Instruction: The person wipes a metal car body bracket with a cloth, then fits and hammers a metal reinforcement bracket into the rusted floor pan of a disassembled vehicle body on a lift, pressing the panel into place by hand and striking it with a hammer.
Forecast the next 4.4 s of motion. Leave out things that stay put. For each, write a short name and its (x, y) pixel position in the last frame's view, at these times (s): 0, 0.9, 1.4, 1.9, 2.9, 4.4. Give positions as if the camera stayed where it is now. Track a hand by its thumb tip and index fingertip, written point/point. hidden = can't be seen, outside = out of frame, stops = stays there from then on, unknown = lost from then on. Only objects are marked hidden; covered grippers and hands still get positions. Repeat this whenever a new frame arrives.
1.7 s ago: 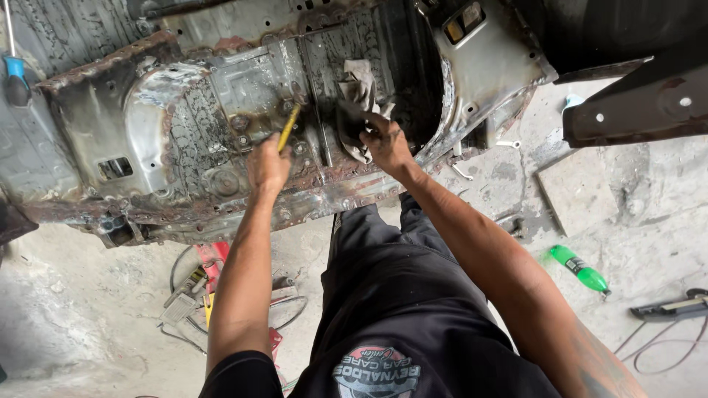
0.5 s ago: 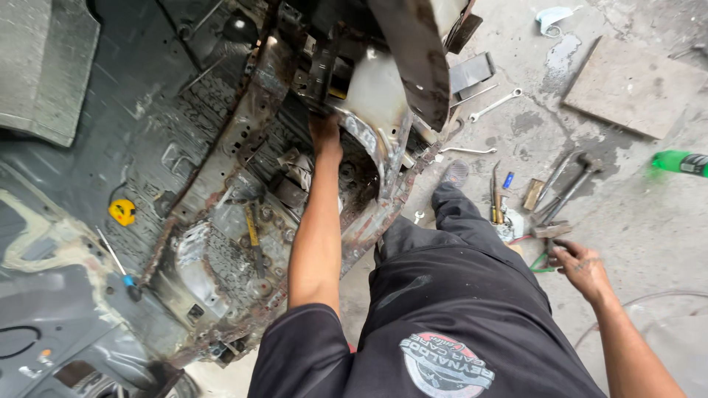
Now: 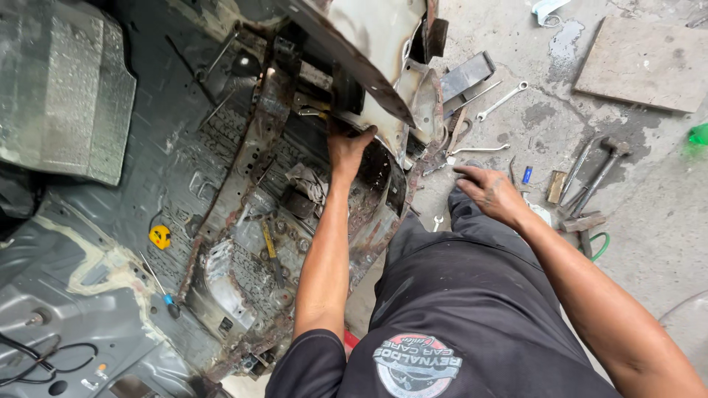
curved steel reinforcement bracket: (371, 119) (411, 166) (418, 172) (409, 178) (416, 176) (415, 175)
left hand: (375, 128)/(350, 102) (411, 136)/(378, 106) (406, 140)/(372, 112) (405, 143)/(370, 116) (407, 142)/(382, 114) (401, 141)/(385, 119)
right hand: (462, 183)/(460, 168) (478, 177)/(471, 166) (474, 183)/(466, 173) (477, 183)/(469, 175) (446, 185)/(441, 177) (492, 190)/(490, 184)

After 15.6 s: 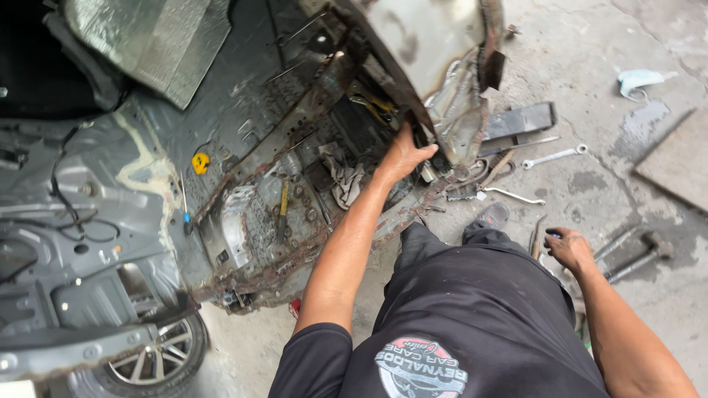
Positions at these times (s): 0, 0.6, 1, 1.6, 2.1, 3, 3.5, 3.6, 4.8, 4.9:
curved steel reinforcement bracket: (407, 177) (404, 126) (407, 128) (406, 133) (406, 131) (408, 129) (404, 125) (407, 124) (405, 185) (406, 185)
left hand: (440, 144)/(416, 109) (458, 133)/(430, 93) (465, 130)/(438, 88) (465, 129)/(438, 84) (473, 128)/(440, 84) (475, 129)/(449, 92) (457, 138)/(433, 101) (453, 141)/(430, 101) (441, 149)/(422, 111) (441, 149)/(422, 112)
right hand: (541, 231)/(540, 224) (542, 215)/(541, 209) (520, 206)/(516, 202) (524, 219)/(519, 212) (518, 223)/(513, 217) (477, 210)/(473, 202) (501, 217)/(494, 207) (499, 219)/(493, 208) (514, 232)/(511, 220) (515, 234)/(512, 221)

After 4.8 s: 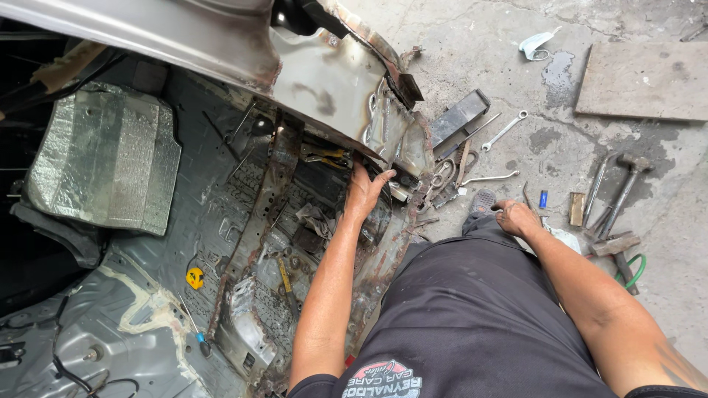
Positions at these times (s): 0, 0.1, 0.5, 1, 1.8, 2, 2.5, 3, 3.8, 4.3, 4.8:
curved steel reinforcement bracket: (378, 216) (379, 215) (376, 214) (379, 215) (375, 215) (373, 216) (359, 166) (356, 164) (359, 156) (365, 154) (374, 171)
left hand: (392, 172)/(362, 149) (393, 172)/(363, 150) (393, 171)/(363, 152) (392, 170)/(365, 146) (390, 174)/(361, 147) (392, 171)/(362, 148) (391, 166)/(360, 142) (390, 165)/(361, 145) (400, 156)/(365, 138) (406, 172)/(378, 156) (388, 268)/(382, 260)
right hand: (495, 214)/(487, 204) (496, 215)/(489, 205) (497, 216)/(489, 206) (500, 215)/(495, 206) (503, 217)/(497, 208) (500, 211)/(494, 202) (507, 205)/(500, 195) (504, 207)/(495, 199) (498, 202)/(488, 196) (497, 206)/(488, 198) (467, 228)/(461, 222)

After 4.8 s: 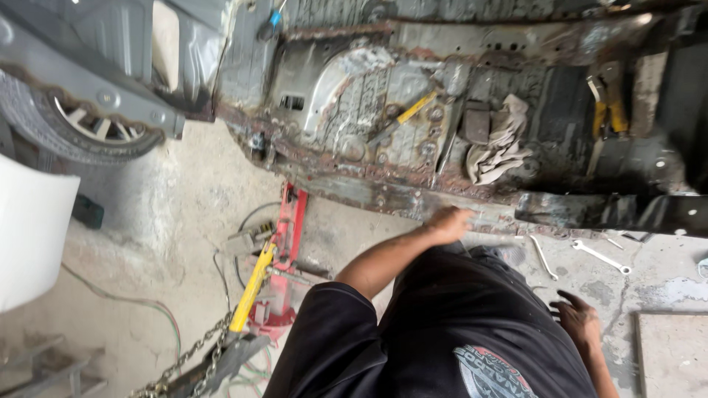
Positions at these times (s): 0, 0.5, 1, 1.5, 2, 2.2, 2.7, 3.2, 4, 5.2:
curved steel reinforcement bracket: (319, 80) (319, 80) (319, 80) (329, 79) (304, 101) (291, 124) (290, 81) (267, 115) (265, 134) (270, 150)
left hand: (475, 226)/(479, 216) (375, 253)/(377, 255) (308, 130)/(311, 132) (306, 97)/(308, 99) (273, 73)/(268, 79) (265, 95)/(261, 103) (280, 140)/(277, 129) (252, 140)/(241, 125) (275, 142)/(262, 125) (255, 139)/(258, 144)
right hand: (553, 295)/(551, 284) (558, 281)/(551, 270) (512, 281)/(507, 269) (440, 252)/(442, 243) (355, 162)/(355, 138) (310, 152)/(309, 111) (314, 99)/(325, 74) (269, 110)/(278, 87) (269, 137)/(271, 134) (306, 171)/(312, 175)

